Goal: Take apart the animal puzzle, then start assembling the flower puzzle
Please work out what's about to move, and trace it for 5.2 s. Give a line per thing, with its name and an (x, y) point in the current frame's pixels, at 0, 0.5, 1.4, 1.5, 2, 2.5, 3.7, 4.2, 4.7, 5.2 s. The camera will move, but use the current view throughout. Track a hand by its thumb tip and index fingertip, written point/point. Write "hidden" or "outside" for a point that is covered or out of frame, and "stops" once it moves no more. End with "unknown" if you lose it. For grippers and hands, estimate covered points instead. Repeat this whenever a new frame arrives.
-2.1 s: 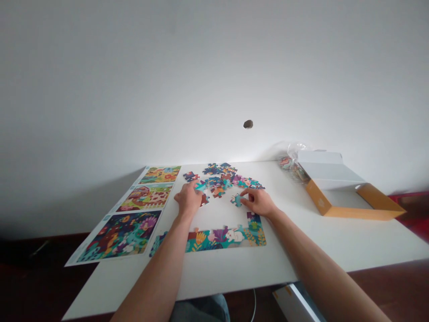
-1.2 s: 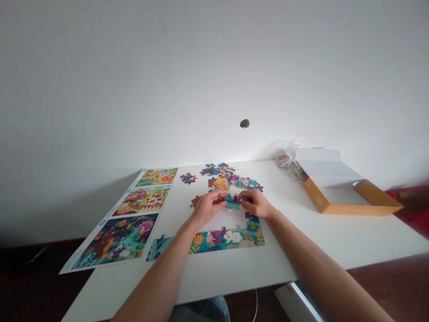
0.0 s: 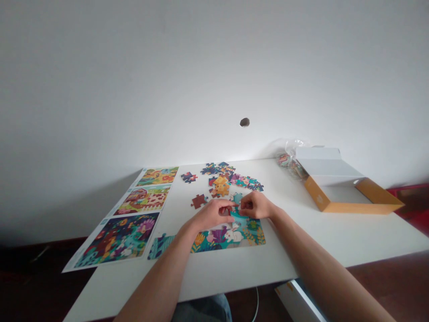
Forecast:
left hand: (235, 220)/(238, 206) (236, 223)/(240, 209) (236, 223)/(240, 210) (235, 223)/(241, 206) (230, 223)/(229, 224) (229, 226)/(227, 226) (231, 220)/(231, 220) (231, 219)/(231, 220) (232, 226)/(230, 226) (205, 196)/(198, 191)
right hand: (241, 213)/(244, 212) (242, 215)/(243, 212) (237, 223)/(247, 213) (238, 216)/(248, 210) (240, 219)/(233, 216) (238, 211)/(237, 209) (239, 203)/(239, 202) (238, 203)/(239, 198) (238, 219)/(234, 215) (242, 219)/(235, 221)

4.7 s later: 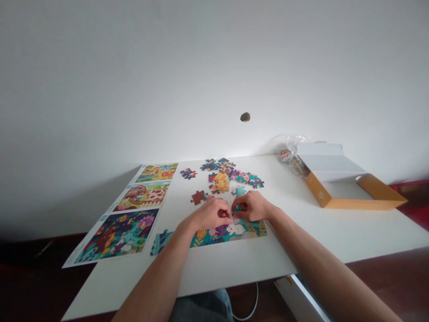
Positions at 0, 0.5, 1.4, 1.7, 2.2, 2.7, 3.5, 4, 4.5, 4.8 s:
reddish-brown puzzle piece: (199, 197) (200, 194) (227, 200) (231, 190) (231, 189) (231, 189) (229, 194) (229, 194) (229, 194) (225, 190)
left hand: (232, 222)/(230, 222) (205, 193)/(198, 187) (229, 193)/(229, 187) (226, 192)/(226, 196) (224, 190)/(224, 195) (224, 190)/(224, 195) (221, 188)/(222, 191) (222, 189)/(222, 191) (222, 189)/(222, 192) (216, 186)/(216, 193)
right hand: (238, 215)/(234, 211) (242, 215)/(235, 217) (234, 198)/(240, 203) (238, 187)/(243, 195) (238, 188)/(241, 197) (238, 188)/(241, 196) (234, 200)/(235, 208) (234, 201)/(235, 209) (234, 201)/(235, 209) (235, 193)/(239, 204)

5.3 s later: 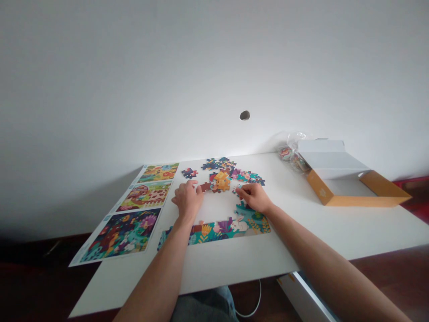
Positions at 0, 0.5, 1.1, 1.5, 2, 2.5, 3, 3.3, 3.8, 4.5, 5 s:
dark blue puzzle piece: hidden (213, 193) (229, 191) (229, 186) (228, 188) (202, 186) (197, 188) stops
light teal and white puzzle piece: (237, 191) (237, 191) (237, 191) (237, 191) (237, 191) (237, 191) (240, 190) (238, 189) (233, 191) (233, 193) (229, 208)
left hand: (200, 187)/(200, 184) (219, 193)/(219, 190) (224, 190)/(225, 186) (223, 187)/(223, 182) (223, 188)/(221, 185) (196, 184)/(196, 182) (209, 189)/(210, 183) (224, 196)/(229, 187) (225, 195)/(230, 188) (225, 195)/(226, 194) (223, 210)/(223, 209)
right hand: (237, 189)/(242, 201) (238, 188)/(243, 200) (237, 191)/(236, 192) (236, 188)/(238, 193) (236, 190)/(238, 195) (240, 193)/(244, 185) (239, 196)/(244, 186) (239, 197)/(240, 182) (240, 190)/(235, 183) (240, 192)/(233, 185) (234, 204)/(234, 202)

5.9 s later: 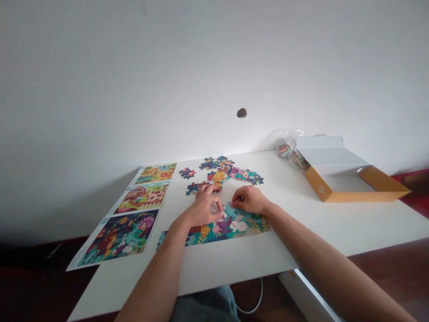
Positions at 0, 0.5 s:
left hand: (221, 214)/(220, 212) (221, 201)/(221, 200)

